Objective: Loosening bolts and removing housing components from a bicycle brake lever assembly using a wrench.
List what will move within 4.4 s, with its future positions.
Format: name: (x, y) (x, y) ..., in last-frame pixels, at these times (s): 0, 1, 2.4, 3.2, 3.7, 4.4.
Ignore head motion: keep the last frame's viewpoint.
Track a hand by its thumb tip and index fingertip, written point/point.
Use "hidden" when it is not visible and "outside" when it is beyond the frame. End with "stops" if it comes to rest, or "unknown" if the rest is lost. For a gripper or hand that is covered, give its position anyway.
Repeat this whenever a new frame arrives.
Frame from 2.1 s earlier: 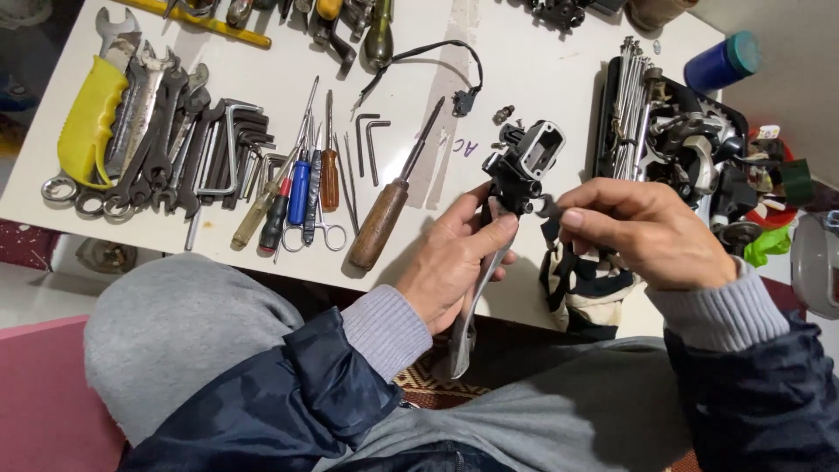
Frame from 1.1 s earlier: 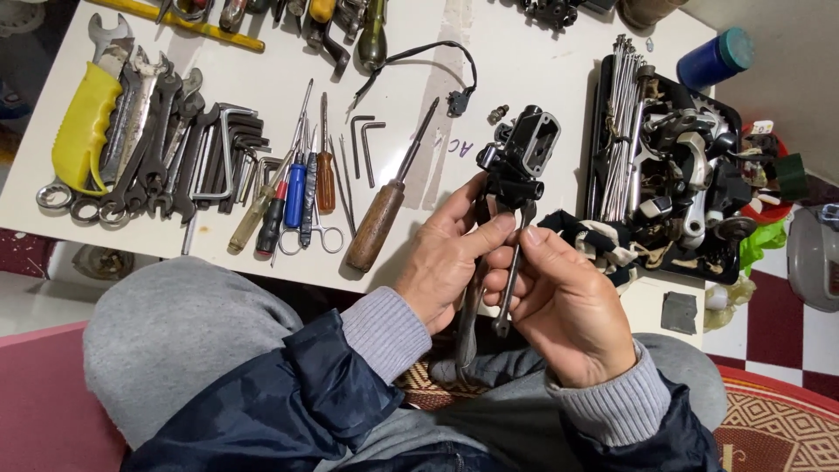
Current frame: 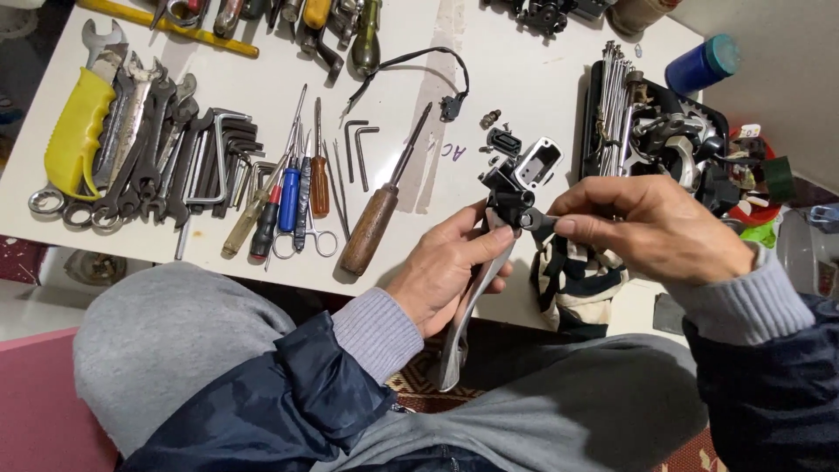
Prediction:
brake lever assembly: (498, 226) (488, 213) (484, 215) (493, 220) (490, 216) (496, 220)
small dark open-end wrench: (586, 229) (513, 269) (513, 267) (569, 220) (526, 261) (528, 269)
left hand: (504, 235)/(514, 222) (498, 220)/(501, 194) (468, 189)/(484, 214) (478, 191)/(499, 207) (470, 188)/(497, 211) (476, 188)/(507, 212)
right hand: (566, 229)/(549, 221) (524, 241)/(508, 249) (520, 242)/(501, 252) (556, 225)/(540, 214) (529, 245)/(513, 248) (528, 246)/(511, 250)

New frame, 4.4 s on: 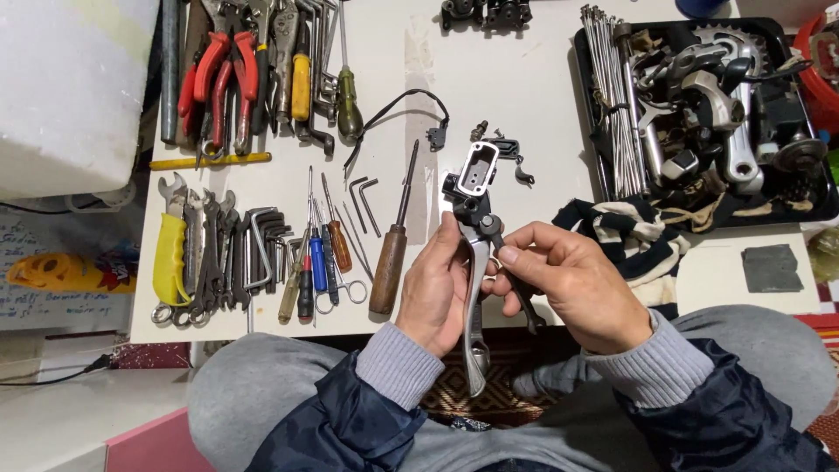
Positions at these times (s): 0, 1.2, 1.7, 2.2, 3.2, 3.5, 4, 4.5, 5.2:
brake lever assembly: (475, 236) (472, 238) (474, 239) (476, 241) (474, 235) (478, 239) (474, 236) (478, 236) (492, 250)
small dark open-end wrench: (514, 275) (517, 273) (512, 278) (514, 278) (512, 276) (540, 260) (514, 279) (522, 273) (570, 229)
left hand: (443, 214)/(487, 224) (441, 216)/(482, 222) (444, 217)/(483, 226) (446, 217)/(485, 225) (444, 215)/(482, 222) (446, 220)/(485, 222) (444, 218)/(478, 226) (449, 219)/(479, 229) (464, 229)/(503, 235)
right hand: (506, 254)/(495, 261) (514, 255)/(502, 261) (512, 259)/(498, 262) (514, 259)/(501, 265) (512, 254)/(498, 259) (536, 243)/(525, 251) (514, 258)/(500, 265) (518, 253)/(510, 261) (557, 238)/(551, 227)

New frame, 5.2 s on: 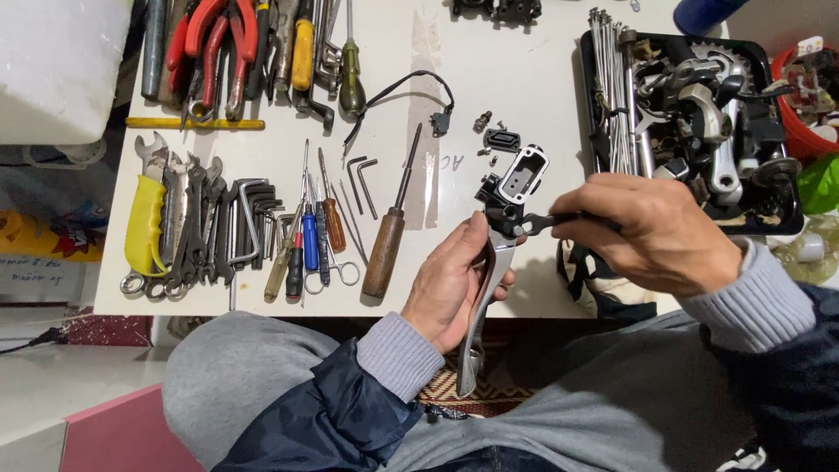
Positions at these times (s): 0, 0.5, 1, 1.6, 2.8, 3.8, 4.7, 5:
brake lever assembly: (499, 239) (490, 231) (489, 228) (486, 223) (484, 221) (497, 235) (490, 228) (488, 226)
small dark open-end wrench: (579, 220) (533, 271) (522, 278) (511, 279) (516, 274) (571, 222) (523, 278) (513, 279)
left hand: (474, 215)/(509, 224) (462, 213)/(491, 223) (464, 209)/(495, 214) (462, 207)/(490, 210) (459, 205)/(485, 201) (471, 213)/(505, 222) (465, 210)/(492, 211) (466, 210)/(492, 206)
right hand: (566, 229)/(560, 218) (525, 259)/(517, 260) (518, 256)/(512, 258) (509, 248)/(500, 258) (514, 244)/(506, 250) (545, 238)/(545, 225) (524, 254)/(515, 258) (517, 251)/(505, 254)

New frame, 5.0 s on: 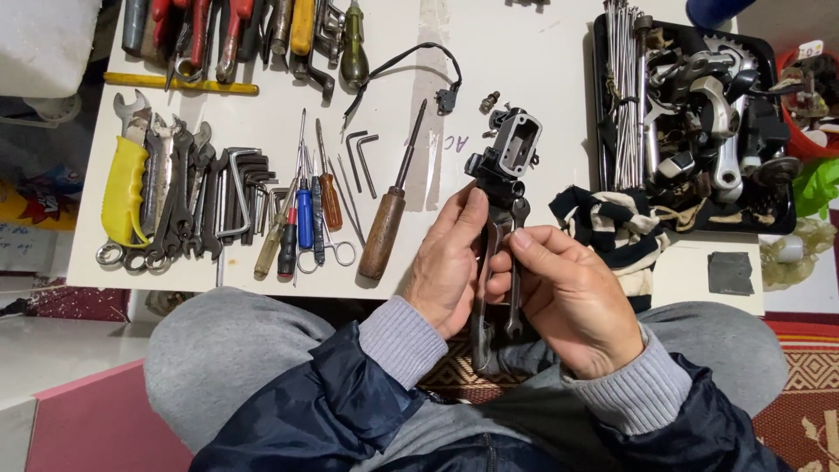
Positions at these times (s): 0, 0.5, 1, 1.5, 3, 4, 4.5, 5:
brake lever assembly: (496, 210) (498, 212) (496, 213) (493, 209) (501, 219) (500, 222) (491, 207) (471, 205)
small dark open-end wrench: (516, 266) (552, 249) (569, 240) (520, 258) (573, 216) (554, 241) (547, 201) (567, 186)
left hand: (475, 191)/(499, 189) (474, 192)/(500, 192) (474, 193)/(498, 194) (473, 191)/(495, 178) (479, 196)/(505, 200) (480, 200)/(505, 198) (475, 180)/(489, 191) (455, 179)/(469, 194)
right hand: (523, 237)/(510, 240) (540, 235)/(534, 238) (553, 229)/(545, 232) (530, 225)/(518, 237) (554, 225)/(544, 219) (520, 217)/(531, 211) (509, 192)/(516, 184) (525, 176)/(525, 165)

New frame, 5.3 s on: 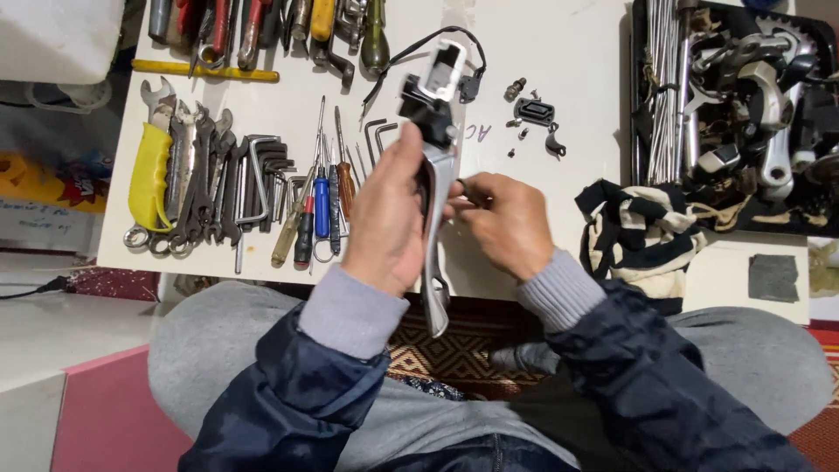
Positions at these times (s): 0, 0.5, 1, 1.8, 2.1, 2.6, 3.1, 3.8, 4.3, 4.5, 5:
brake lever assembly: (437, 155) (390, 144) (412, 148) (459, 164) (472, 175) (481, 184) (484, 180) (474, 175) stops
small dark open-end wrench: (477, 197) (440, 194) (518, 168) (572, 142) (573, 176) (544, 187) (564, 182) (593, 170) (557, 178) (559, 176) (569, 148)
silver pivot bolt: (451, 132) (400, 121) (421, 129) (475, 147) (489, 159) (503, 168) (513, 158) (562, 155) (539, 155) stops
left hand: (405, 121)/(431, 136) (348, 116)/(386, 131) (374, 121)/(404, 139) (431, 136)/(453, 150) (444, 146)/(462, 157) (463, 154)/(474, 167) (461, 153)/(475, 169) (450, 150)/(462, 160) stops
right hand: (452, 216)/(453, 196) (428, 207)/(428, 186) (505, 175)/(504, 162) (547, 149)/(552, 132) (514, 173)/(527, 148) (499, 170)/(507, 154) (517, 160)/(522, 144) (557, 160)/(565, 140) (553, 179)/(539, 166) (555, 178)/(547, 160) (566, 157)/(563, 147)

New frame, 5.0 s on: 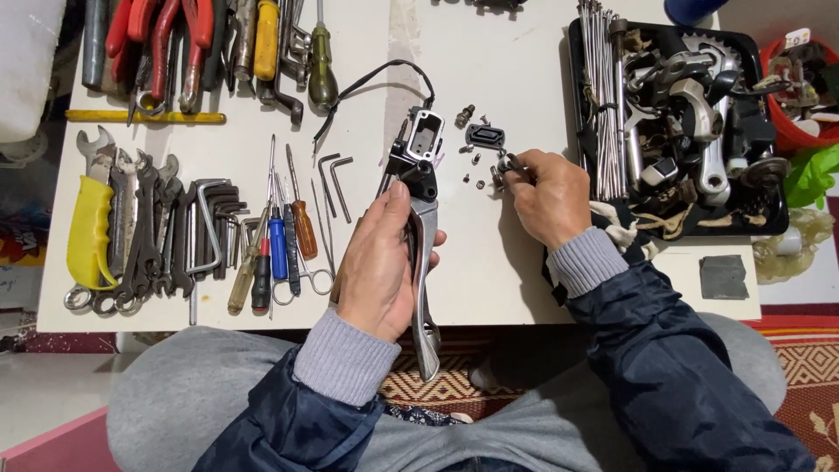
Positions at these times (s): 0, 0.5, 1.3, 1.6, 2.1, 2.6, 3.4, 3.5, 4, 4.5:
small dark open-end wrench: (518, 168) (507, 170) (496, 166) (489, 164) (538, 119) (534, 154) (500, 156) (515, 136) (527, 105) (536, 149)
black curved clamp bracket: (503, 160) (486, 160) (470, 166) (467, 164) (468, 162) (468, 162) (466, 148) (496, 134) (499, 102) (499, 102)
right hand: (516, 176)/(512, 167) (498, 174)/(495, 166) (484, 170)/(481, 164) (485, 170)/(477, 161) (518, 134)/(519, 122) (528, 167)/(534, 155) (488, 160)/(487, 159) (505, 146)/(498, 143) (513, 124)/(516, 118) (538, 160)/(541, 146)

